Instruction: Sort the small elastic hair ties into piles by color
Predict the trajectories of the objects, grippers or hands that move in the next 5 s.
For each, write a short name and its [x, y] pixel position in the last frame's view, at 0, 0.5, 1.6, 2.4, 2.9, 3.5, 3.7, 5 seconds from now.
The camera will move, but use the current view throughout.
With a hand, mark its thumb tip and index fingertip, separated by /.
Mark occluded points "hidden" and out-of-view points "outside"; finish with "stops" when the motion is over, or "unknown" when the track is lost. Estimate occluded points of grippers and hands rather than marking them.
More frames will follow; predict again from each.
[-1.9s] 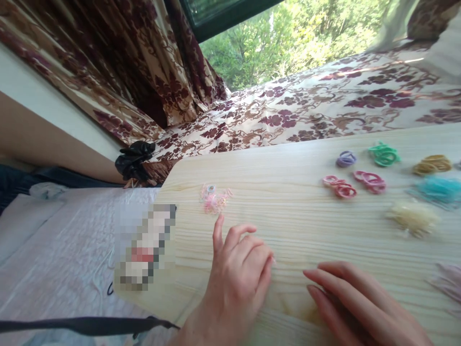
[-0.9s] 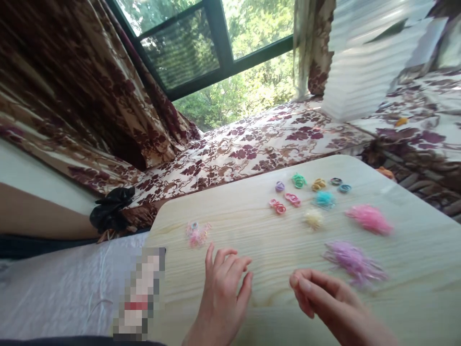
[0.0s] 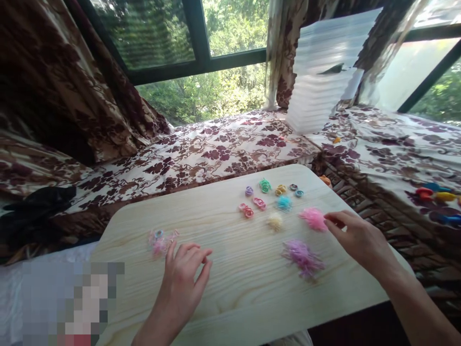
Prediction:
pile of mixed-color small hair ties: [162, 244] [159, 240] [187, 248] [210, 254] [217, 246] [206, 253] stops
gray-blue hair tie: [158, 235] [158, 235] [176, 238] [204, 245] [206, 246] [206, 246] [206, 246] [219, 252]
left hand: [205, 260]/[212, 254] [171, 262]/[177, 248] [170, 250]/[178, 237] [187, 253]/[178, 235] [203, 246]/[201, 231] [187, 265]/[196, 256] [198, 260]/[206, 254] [214, 256]/[217, 261]
right hand: [328, 218]/[324, 219] [222, 266]/[220, 260] [218, 263]/[215, 262] [218, 263]/[216, 264] [217, 263]/[214, 263] [218, 263]/[215, 264] [219, 262]/[214, 264] [225, 254]/[219, 248]

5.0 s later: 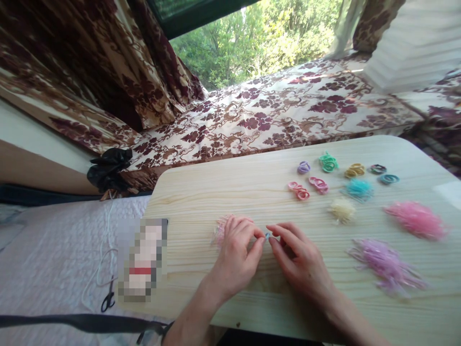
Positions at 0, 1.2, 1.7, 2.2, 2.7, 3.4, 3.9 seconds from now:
gray-blue hair tie: [268, 235] [402, 177] [395, 177] [389, 181] hidden hidden hidden
left hand: [261, 236]/[264, 243] [242, 236]/[248, 233] [238, 234]/[243, 232] [233, 233]/[237, 229] [218, 231]/[223, 229] [245, 247]/[257, 236] [237, 243]/[245, 238]
right hand: [273, 237]/[265, 229] [407, 174]/[402, 181] [392, 171]/[399, 175] [389, 175]/[394, 176] unknown

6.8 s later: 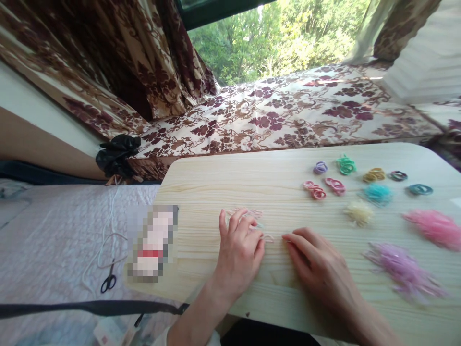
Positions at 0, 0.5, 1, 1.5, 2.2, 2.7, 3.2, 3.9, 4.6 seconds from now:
thin pale pink hair tie: [270, 238] [270, 238] [274, 240] [283, 242] [291, 241] [284, 242] [303, 249] outside hidden
left hand: [259, 236]/[264, 239] [264, 235]/[264, 238] [271, 237]/[273, 245] [278, 242]/[281, 250] [288, 242]/[288, 252] [280, 239]/[281, 252] [276, 233]/[278, 248] [266, 236]/[270, 232] [249, 228]/[256, 231]
right hand: [290, 242]/[283, 239] [292, 244]/[283, 241] [295, 244]/[287, 239] [296, 244]/[288, 241] [299, 243]/[291, 242] [299, 246]/[294, 233] [312, 246]/[306, 249] outside [317, 240]/[310, 239]

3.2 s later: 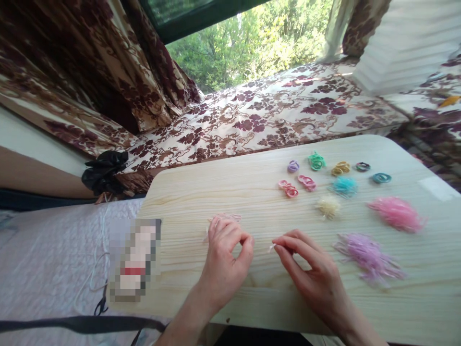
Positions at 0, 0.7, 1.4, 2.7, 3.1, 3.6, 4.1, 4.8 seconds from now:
thin pale pink hair tie: [272, 247] [420, 213] hidden hidden hidden hidden hidden hidden
thin turquoise hair tie: hidden hidden [228, 235] [228, 235] [228, 235] [258, 243] [447, 217] [359, 187]
left hand: [248, 235]/[251, 249] [243, 238]/[247, 234] [227, 232]/[233, 234] [229, 237]/[236, 226] [239, 237]/[244, 243] [253, 237]/[258, 243] [255, 237]/[259, 235] [237, 236]/[241, 234]
right hand: [279, 244]/[273, 247] [431, 212]/[423, 214] [285, 237]/[282, 237] [244, 233]/[247, 244] [254, 236]/[253, 245] [270, 239]/[267, 248] [438, 215]/[425, 218] [362, 184]/[356, 190]

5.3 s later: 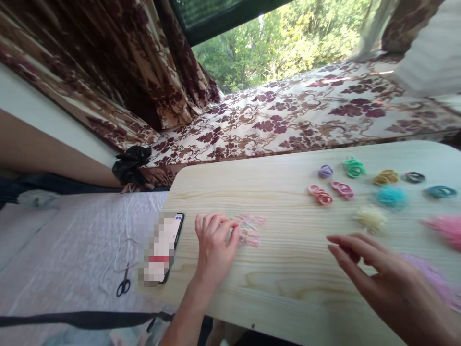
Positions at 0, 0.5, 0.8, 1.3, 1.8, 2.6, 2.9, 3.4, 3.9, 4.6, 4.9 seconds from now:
thin pink hair tie: [253, 243] [253, 243] [253, 243] [256, 250] [254, 255] [274, 261] [283, 260] [381, 276] outside hidden hidden
left hand: [235, 227]/[240, 228] [245, 227]/[248, 230] [247, 231]/[248, 232] [253, 255]/[259, 256] [246, 248]/[251, 252] [265, 259]/[270, 268] [266, 251]/[271, 261] [285, 249]/[294, 251] [304, 255]/[312, 255] [246, 234]/[252, 236] [242, 243]/[250, 244]
right hand: [334, 250]/[328, 242] [285, 247]/[281, 250] [287, 248]/[281, 251] [286, 248]/[281, 250] [285, 247]/[281, 251] [288, 257]/[277, 251] [295, 259]/[285, 262] [381, 279]/[365, 284] outside [385, 258]/[369, 252] [296, 260]/[287, 262]

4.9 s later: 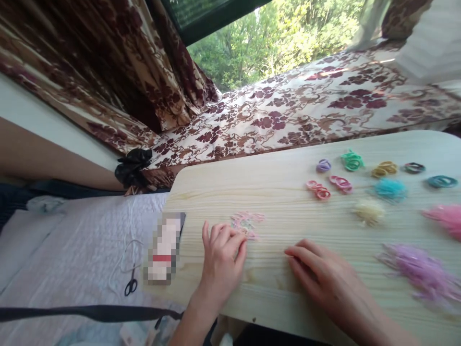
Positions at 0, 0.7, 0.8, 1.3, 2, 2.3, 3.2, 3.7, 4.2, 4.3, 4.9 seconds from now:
thin purple hair tie: hidden hidden hidden [264, 252] [286, 262] [294, 261] [443, 291] hidden hidden hidden hidden
left hand: [241, 240]/[249, 241] [243, 242]/[247, 245] [242, 240]/[247, 246] [259, 251]/[263, 259] [275, 257]/[277, 268] [274, 253]/[277, 264] [285, 256]/[287, 262] [281, 250]/[286, 259] [233, 248]/[241, 249] [231, 246]/[237, 249] [240, 238]/[245, 241]
right hand: [295, 254]/[286, 257] [294, 254]/[287, 256] [294, 254]/[287, 256] [295, 255]/[285, 253] [296, 261]/[289, 274] [299, 260]/[306, 287] [457, 296]/[451, 302] [439, 297]/[428, 288] [287, 253]/[282, 255] stops

